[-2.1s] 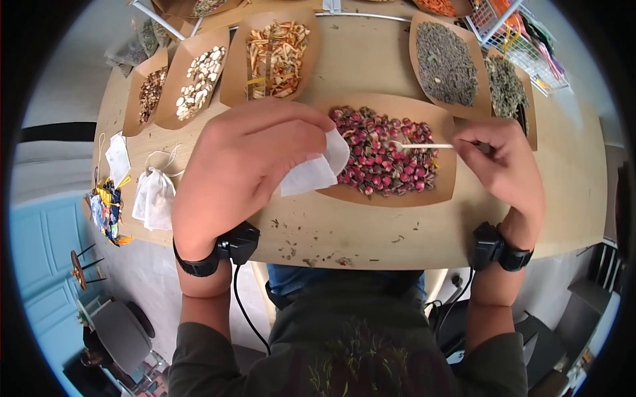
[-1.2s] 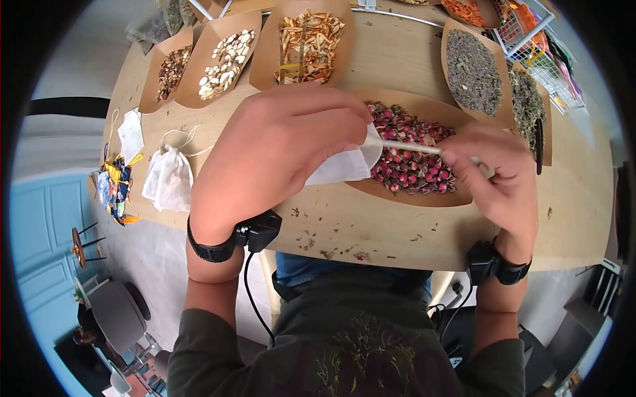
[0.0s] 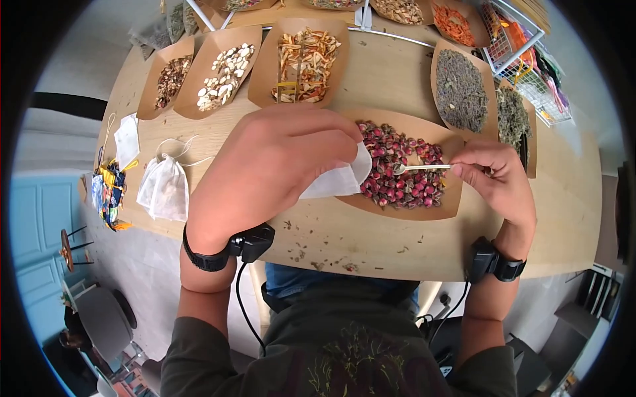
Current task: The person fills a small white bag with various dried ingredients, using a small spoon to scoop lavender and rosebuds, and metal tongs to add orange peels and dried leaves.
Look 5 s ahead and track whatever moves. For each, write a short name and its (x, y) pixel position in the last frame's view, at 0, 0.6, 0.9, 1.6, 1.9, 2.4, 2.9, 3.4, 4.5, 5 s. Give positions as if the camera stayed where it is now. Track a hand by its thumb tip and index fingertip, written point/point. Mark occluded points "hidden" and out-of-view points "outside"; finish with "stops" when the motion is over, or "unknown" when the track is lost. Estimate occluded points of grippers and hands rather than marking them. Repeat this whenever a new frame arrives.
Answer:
small white spoon: (423, 168) (428, 154) (432, 168) (414, 162) (394, 164) (438, 197) (451, 158) (418, 166) (455, 184) (420, 173)
right hand: (455, 169)/(450, 165) (468, 165)/(465, 155) (465, 168)/(461, 161) (449, 165)/(446, 158) (439, 166)/(438, 156) (473, 194)/(468, 190) (486, 166)/(482, 162) (450, 169)/(446, 165) (490, 185)/(488, 181) (455, 178)/(450, 172)

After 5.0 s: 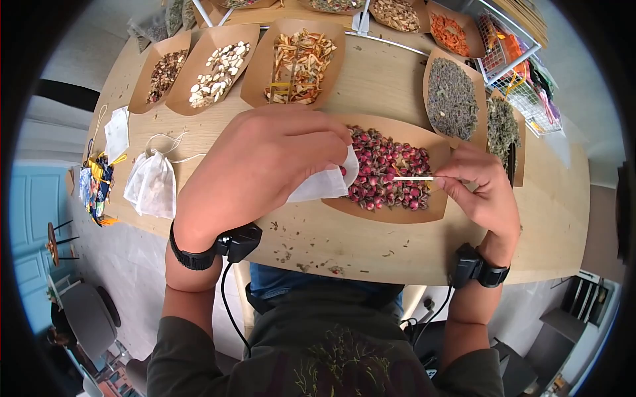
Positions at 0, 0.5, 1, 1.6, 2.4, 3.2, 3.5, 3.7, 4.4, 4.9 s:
small white spoon: (408, 179) (387, 166) (425, 181) (401, 172) (400, 167) (425, 143) (406, 164) (404, 168) (383, 164) (402, 168)
left hand: (324, 168)/(332, 157) (327, 166)/(331, 157) (326, 167)/(333, 156) (325, 169)/(330, 157) (316, 160)/(327, 150) (318, 157)/(329, 150) (321, 158)/(330, 148) (323, 158)/(329, 148) (321, 160)/(329, 152) (318, 154)/(328, 149)
right hand: (442, 185)/(438, 178) (428, 178)/(426, 169) (461, 187)/(459, 183) (434, 175)/(431, 172) (436, 174)/(430, 169) (458, 159)/(456, 152) (438, 173)/(434, 168) (437, 175)/(433, 171) (425, 174)/(421, 168) (444, 173)/(439, 169)

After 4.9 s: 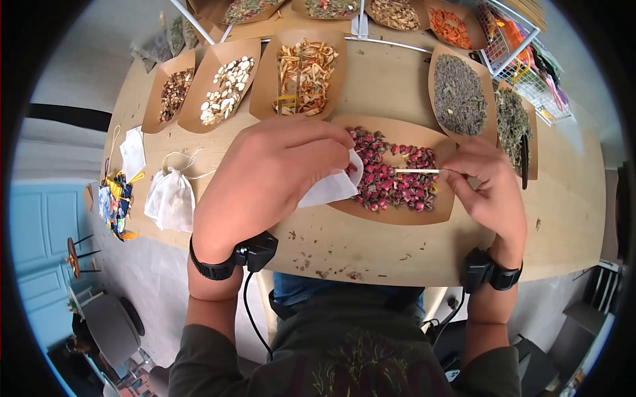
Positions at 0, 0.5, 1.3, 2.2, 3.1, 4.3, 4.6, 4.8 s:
small white spoon: (413, 171) (411, 170) (406, 171) (404, 175) (433, 186) (416, 144) (405, 164) (406, 168)
right hand: (455, 173)/(450, 169) (446, 171)/(441, 170) (449, 173)/(445, 168) (441, 177)/(439, 172) (472, 185)/(468, 181) (452, 158)/(449, 149) (441, 169)/(438, 166) (439, 174)/(435, 170)

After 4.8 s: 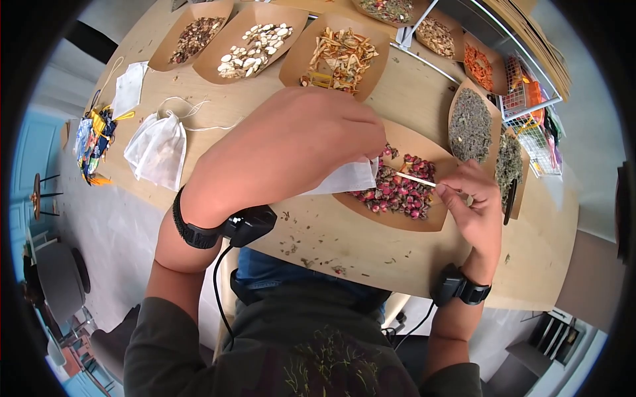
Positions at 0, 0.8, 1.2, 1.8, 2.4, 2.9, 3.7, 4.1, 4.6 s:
small white sachet bag: (346, 178) (349, 176) (354, 177) (354, 176) (357, 177) (359, 176) (357, 175) (355, 174) (351, 166)
small white spoon: (412, 178) (421, 164) (412, 185) (412, 190) (424, 169) (420, 194) (410, 190) (404, 170) (419, 168)
left hand: (357, 160)/(363, 146) (355, 158)/(364, 147) (360, 156)/(369, 149) (359, 156)/(369, 149) (358, 156)/(369, 150) (363, 157)/(371, 151) (358, 154)/(370, 150) (359, 157)/(369, 148) (353, 147)/(360, 140)
right hand: (441, 191)/(439, 187) (451, 184)/(455, 180) (448, 199)/(445, 194) (443, 199)/(439, 195) (460, 192)/(459, 188) (455, 206)/(451, 202) (439, 200)/(436, 196) (446, 185)/(441, 178) (456, 180)/(455, 177)

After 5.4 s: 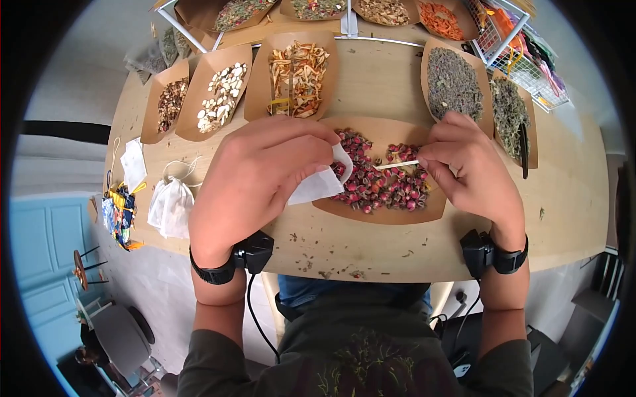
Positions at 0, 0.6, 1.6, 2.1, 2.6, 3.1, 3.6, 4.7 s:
small white spoon: (395, 166) (397, 167) (430, 164) (403, 172) (396, 154) (406, 153) (397, 168) (401, 141)
right hand: (434, 165)/(427, 161) (433, 161)/(429, 161) (472, 160)/(470, 157) (442, 169)/(437, 168) (440, 162)/(433, 155) (449, 151)/(444, 145) (437, 165)/(429, 163) (449, 149)/(445, 141)

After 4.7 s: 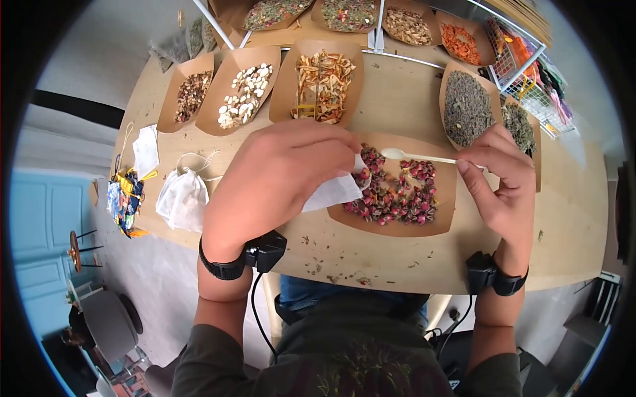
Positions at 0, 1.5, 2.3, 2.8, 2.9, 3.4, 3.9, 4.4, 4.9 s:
small white spoon: (420, 158) (434, 170) (405, 184) (403, 174) (386, 174) (408, 167) (397, 178) (402, 177) (413, 163)
right hand: (463, 169)/(460, 161) (472, 177)/(468, 174) (440, 186)/(436, 181) (436, 178)/(434, 173) (430, 179)/(427, 173) (445, 169)/(444, 163) (432, 180)/(427, 177) (434, 175)/(432, 174) (453, 174)/(451, 167)

